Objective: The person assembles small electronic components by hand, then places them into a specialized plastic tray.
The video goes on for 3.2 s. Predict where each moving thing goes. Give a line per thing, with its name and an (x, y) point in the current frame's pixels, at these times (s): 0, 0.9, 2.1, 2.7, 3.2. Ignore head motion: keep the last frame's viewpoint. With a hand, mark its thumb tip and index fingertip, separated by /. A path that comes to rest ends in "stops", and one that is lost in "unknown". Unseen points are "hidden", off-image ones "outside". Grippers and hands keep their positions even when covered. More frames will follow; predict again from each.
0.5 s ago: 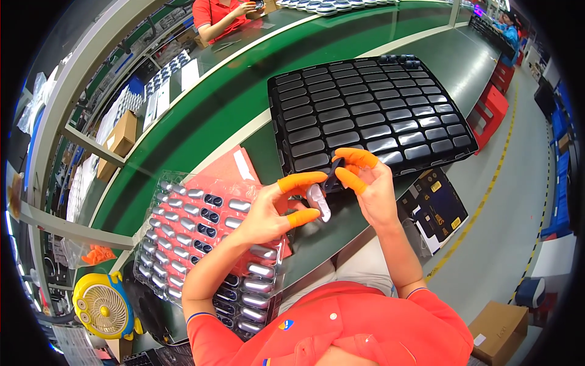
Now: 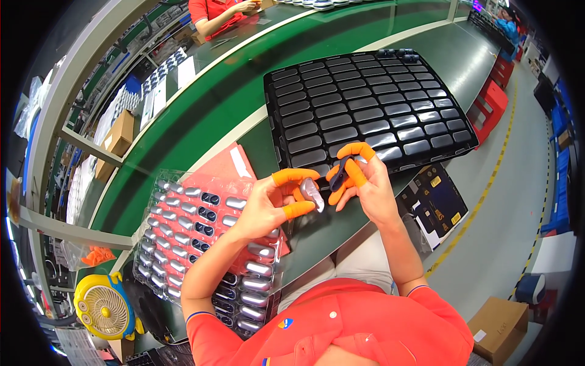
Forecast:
silver oval plastic shell: (312, 194) (322, 199) (320, 207) (321, 207) (325, 205)
dark oval plastic insert: (339, 174) (321, 191) (322, 196) stops
left hand: (311, 207)/(315, 176) (313, 203)/(316, 180) (313, 215)/(313, 188) (313, 215)/(313, 196) (311, 201)/(317, 189)
right hand: (345, 163)/(336, 151) (335, 192)/(335, 179) (330, 198)/(334, 178) (323, 208)/(323, 192) (335, 197)/(336, 183)

